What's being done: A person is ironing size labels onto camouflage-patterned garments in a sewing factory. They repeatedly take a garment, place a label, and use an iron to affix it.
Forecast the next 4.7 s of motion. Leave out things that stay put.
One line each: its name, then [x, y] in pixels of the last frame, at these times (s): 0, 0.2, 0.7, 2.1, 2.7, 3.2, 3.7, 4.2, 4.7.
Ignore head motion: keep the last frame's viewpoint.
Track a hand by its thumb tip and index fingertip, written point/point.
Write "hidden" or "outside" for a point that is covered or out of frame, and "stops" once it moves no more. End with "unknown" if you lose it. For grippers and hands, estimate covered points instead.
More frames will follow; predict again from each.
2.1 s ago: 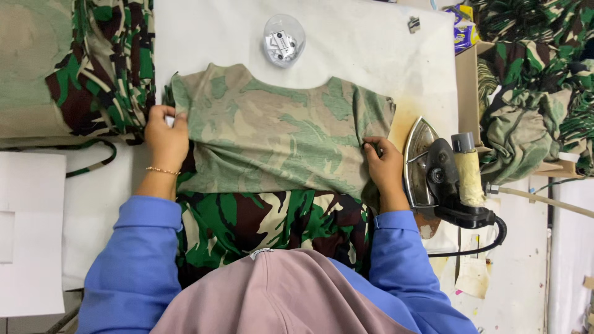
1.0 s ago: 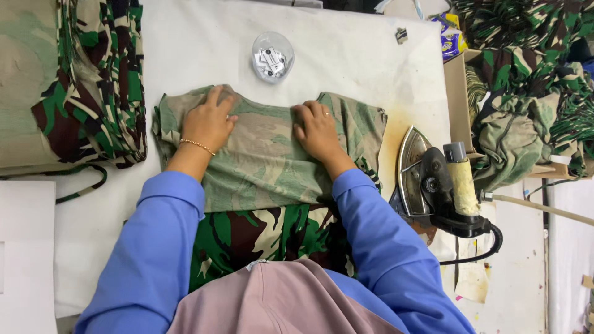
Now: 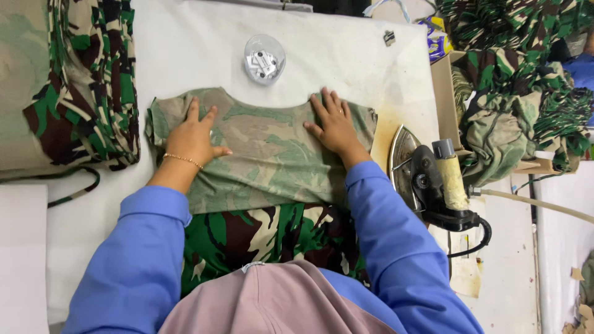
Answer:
white size label: hidden hidden hidden [282, 272] [276, 218] [262, 133] [268, 129] stops
small stack of white size labels: hidden hidden hidden [258, 260] [265, 221] [256, 166] [250, 122] hidden hidden
left hand: [232, 155]/[215, 110] [241, 170]/[237, 148] [240, 183]/[244, 164] [249, 231]/[272, 227] [274, 227]/[275, 198] [263, 133]/[264, 105] [259, 133]/[256, 115] [262, 137]/[260, 123] [260, 139]/[260, 122]
right hand: [304, 125]/[312, 97] [286, 175]/[284, 126] [293, 163]/[303, 131] [279, 281]/[282, 283] [284, 223]/[284, 205] [285, 124]/[287, 123] [279, 128]/[284, 126] [277, 134]/[278, 120] [277, 140]/[276, 118]

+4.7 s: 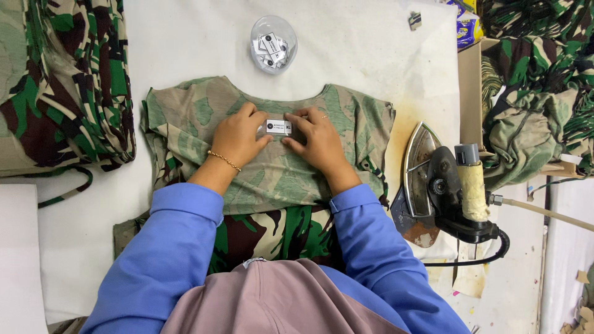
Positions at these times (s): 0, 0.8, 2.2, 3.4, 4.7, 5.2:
camouflage shirt panel: [271, 234] [271, 234] [271, 234] [265, 258] [303, 240] [329, 227]
steam iron: [446, 186] [446, 186] [346, 153] [451, 186] stops
small stack of white size labels: hidden [189, 135] hidden [239, 313] [193, 287] [83, 264]
left hand: [266, 139]/[267, 120] [215, 142]/[207, 115] [216, 236]/[223, 217] [249, 321]/[245, 308] [207, 288]/[215, 272] [102, 261]/[105, 246]
right hand: [286, 141]/[285, 116] [400, 146]/[414, 124] [328, 129]/[356, 119] [276, 310]/[285, 301] [449, 254]/[453, 255] outside

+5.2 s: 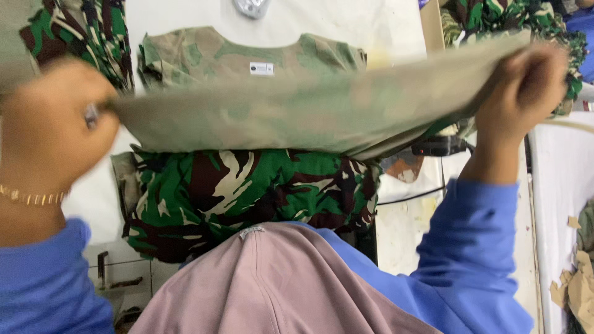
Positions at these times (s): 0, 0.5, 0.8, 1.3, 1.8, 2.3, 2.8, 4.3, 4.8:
camouflage shirt panel: [302, 113] [249, 88] [255, 76] [253, 81] [250, 76] [253, 86] [249, 79] stops
white size label: hidden hidden hidden hidden hidden hidden hidden [212, 58] [256, 64]
small stack of white size labels: [91, 115] [142, 74] [162, 58] hidden hidden hidden hidden [215, 77] hidden
left hand: [106, 116]/[108, 103] [107, 31]/[106, 50] [191, 58]/[159, 32] [171, 83]/[175, 50] [173, 68]/[165, 47] [222, 113]/[220, 100] [244, 70]/[221, 38] [189, 31]/[216, 33] [244, 71]/[241, 59]
right hand: [523, 59]/[519, 62] [367, 62]/[364, 58] [315, 68]/[343, 39] [324, 79]/[316, 53] [324, 70]/[319, 59] [291, 109]/[291, 108] [264, 95]/[266, 64] [211, 61]/[214, 48] [271, 65]/[273, 64]

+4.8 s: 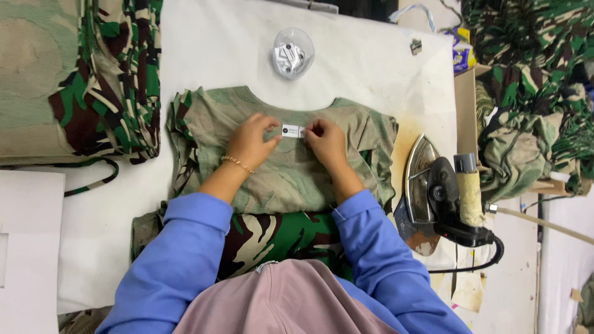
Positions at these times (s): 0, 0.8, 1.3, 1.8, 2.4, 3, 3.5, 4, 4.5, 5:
steam iron: [448, 193] [448, 193] [448, 193] [448, 193] [448, 193] [447, 194] [320, 145] [373, 163] [442, 199] [458, 202]
small stack of white size labels: hidden hidden hidden hidden hidden [135, 211] [124, 236] [126, 242] [210, 265] [277, 284]
left hand: [280, 139]/[279, 127] [281, 141]/[282, 129] [264, 171]/[258, 164] [285, 143]/[280, 132] [284, 145]/[282, 125] [164, 205]/[140, 180] [137, 223]/[151, 218] [137, 229]/[154, 222] [280, 285]/[278, 271] [287, 298]/[282, 275]
right hand: [306, 132]/[308, 130] [298, 142]/[302, 128] [318, 157]/[324, 145] [301, 143]/[307, 127] [311, 148]/[317, 131] [448, 177]/[461, 171] [300, 122]/[321, 113] [368, 132]/[388, 127] [446, 170]/[468, 155] [307, 274]/[314, 272]

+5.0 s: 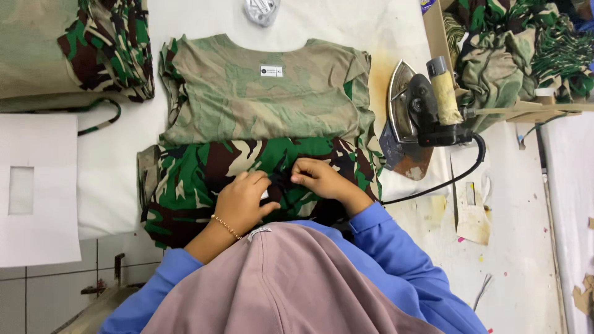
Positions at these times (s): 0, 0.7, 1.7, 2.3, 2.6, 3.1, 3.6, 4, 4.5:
camouflage shirt panel: [265, 178] [266, 182] [268, 190] [277, 182] [269, 182] [267, 181] [263, 183] [256, 184] [256, 184]
small stack of white size labels: [265, 194] [274, 189] hidden [245, 208] [256, 230] [291, 206] [288, 211] stops
left hand: [275, 205]/[269, 186] [273, 191]/[275, 189] [242, 213]/[247, 202] [238, 220]/[247, 199] [260, 242]/[258, 225] [302, 217]/[295, 199] [293, 222]/[290, 207] [295, 218]/[291, 204] [295, 217]/[291, 204]
right hand: [290, 178]/[297, 179] [297, 207]/[302, 198] [334, 209]/[326, 202] [368, 195]/[349, 179] [327, 223]/[323, 202] [321, 188]/[325, 188] [318, 225]/[322, 222] [357, 175]/[362, 171] [353, 171]/[359, 169]

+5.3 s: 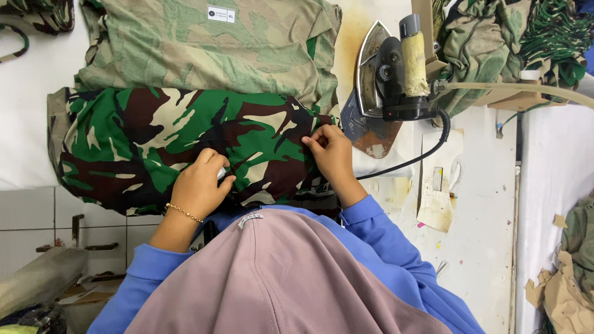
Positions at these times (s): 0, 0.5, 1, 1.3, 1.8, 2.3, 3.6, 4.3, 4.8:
camouflage shirt panel: [202, 147] [209, 147] [195, 143] [202, 99] [195, 73] [209, 34] [205, 32] [198, 35] [210, 42]
small stack of white size labels: [222, 173] [237, 184] [23, 167] [65, 86] [98, 32] outside hidden [174, 10] hidden
left hand: [230, 180]/[226, 169] [247, 193]/[242, 168] [40, 190]/[58, 165] [103, 88]/[84, 64] [74, 42]/[89, 35] [134, 4]/outside [177, 10]/outside [171, 14]/[175, 7] [197, 27]/[195, 20]
right hand: [303, 138]/[313, 141] [299, 174]/[295, 166] [329, 145]/[328, 150] [301, 105]/[320, 81] [305, 67]/[301, 51] [296, 19]/outside [228, 17]/outside [200, 24]/[198, 16] [225, 12]/[223, 0]

